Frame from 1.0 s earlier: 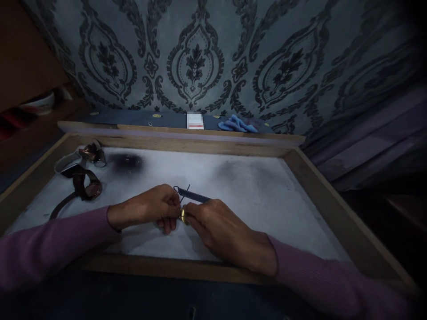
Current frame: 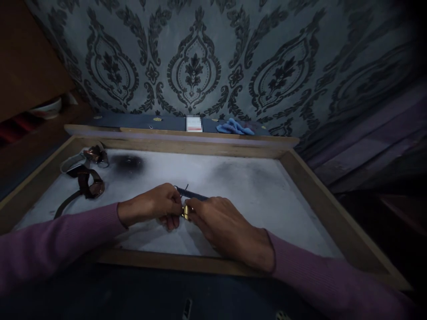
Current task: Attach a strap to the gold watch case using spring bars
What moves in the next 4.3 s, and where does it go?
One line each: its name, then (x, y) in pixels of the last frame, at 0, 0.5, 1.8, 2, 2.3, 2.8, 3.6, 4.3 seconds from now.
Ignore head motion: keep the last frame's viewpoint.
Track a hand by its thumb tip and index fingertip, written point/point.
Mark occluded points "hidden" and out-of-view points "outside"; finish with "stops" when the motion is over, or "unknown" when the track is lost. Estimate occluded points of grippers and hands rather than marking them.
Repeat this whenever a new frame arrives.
left hand: (185, 213)/(180, 218) (184, 213)/(182, 216) (190, 199)/(185, 201) (191, 200)/(185, 203) (192, 202)/(185, 204) (192, 205)/(186, 205) (193, 199)/(186, 202) (192, 196)/(186, 198)
right hand: (193, 210)/(189, 215) (197, 209)/(194, 217) (186, 207)/(186, 215) (186, 206)/(187, 214) (188, 207)/(188, 216) (189, 208)/(190, 219) (186, 204)/(188, 213) (187, 199)/(190, 212)

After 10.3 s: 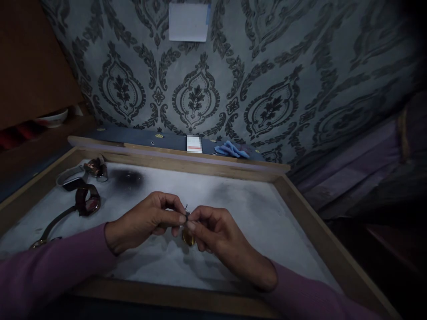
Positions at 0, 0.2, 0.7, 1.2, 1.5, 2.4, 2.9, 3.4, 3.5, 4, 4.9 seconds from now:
left hand: (188, 220)/(184, 218) (187, 222)/(182, 220) (189, 224)/(183, 221) (191, 226)/(184, 224) (190, 225)/(184, 222) (192, 227)/(184, 224) (185, 218)/(181, 216) (182, 216)/(180, 215) (182, 217)/(180, 216) (178, 218)/(177, 216) (178, 237)/(176, 232)
right hand: (184, 221)/(187, 230) (179, 227)/(187, 232) (183, 217)/(186, 232) (183, 216)/(186, 232) (183, 218)/(186, 232) (183, 218)/(186, 231) (186, 211)/(183, 225) (183, 216)/(183, 219) (183, 216)/(183, 220) (189, 223)/(190, 223) (184, 233)/(191, 236)

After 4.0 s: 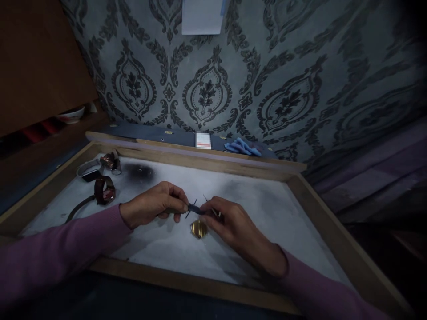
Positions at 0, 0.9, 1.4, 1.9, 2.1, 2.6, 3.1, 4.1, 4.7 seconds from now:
gold watch case: (198, 229) (202, 223) (198, 213) (194, 216) (186, 210) (195, 208) (197, 208) (190, 214) (188, 215)
left hand: (190, 211)/(189, 210) (189, 229)/(187, 225) (187, 259)/(190, 260) (177, 224)/(174, 221) (175, 211)/(175, 210) (187, 211)/(184, 210) (169, 209)/(174, 214) (76, 197)/(81, 202) (75, 213)/(73, 222)
right hand: (200, 217)/(200, 217) (194, 226)/(201, 229) (191, 215)/(198, 223) (185, 216)/(187, 220) (183, 213)/(183, 221) (187, 210)/(188, 217) (187, 212)/(191, 218) (179, 217)/(177, 219) (175, 216)/(179, 222)

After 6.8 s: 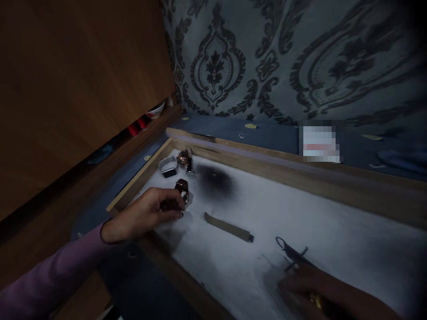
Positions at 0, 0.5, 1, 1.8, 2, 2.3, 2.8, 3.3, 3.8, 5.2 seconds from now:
gold watch case: hidden outside outside outside outside hidden hidden hidden (329, 290) (360, 317)
small dark strap connector: (181, 214) (270, 304) outside outside outside (251, 290) (249, 282) (251, 262) (286, 265) (300, 271)
left hand: (182, 215)/(184, 214) (265, 298)/(277, 313) outside/(285, 309) outside outside (252, 295)/(243, 297) (249, 288)/(245, 289) (254, 266)/(246, 271) (299, 272)/(288, 276) (314, 278)/(305, 282)

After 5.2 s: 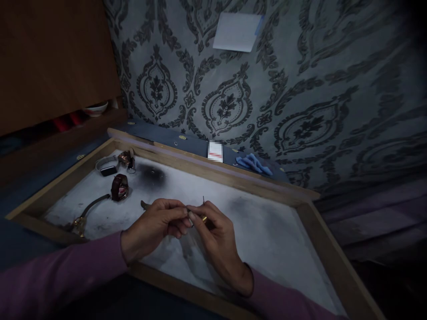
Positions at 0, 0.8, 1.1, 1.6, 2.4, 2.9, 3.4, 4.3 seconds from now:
right hand: (190, 213)/(183, 211) (192, 216)/(181, 215) (191, 215)/(181, 215) (192, 212)/(182, 210) (192, 213)/(182, 209) (188, 213)/(183, 210) (189, 214)/(184, 210) (183, 218)/(184, 224)

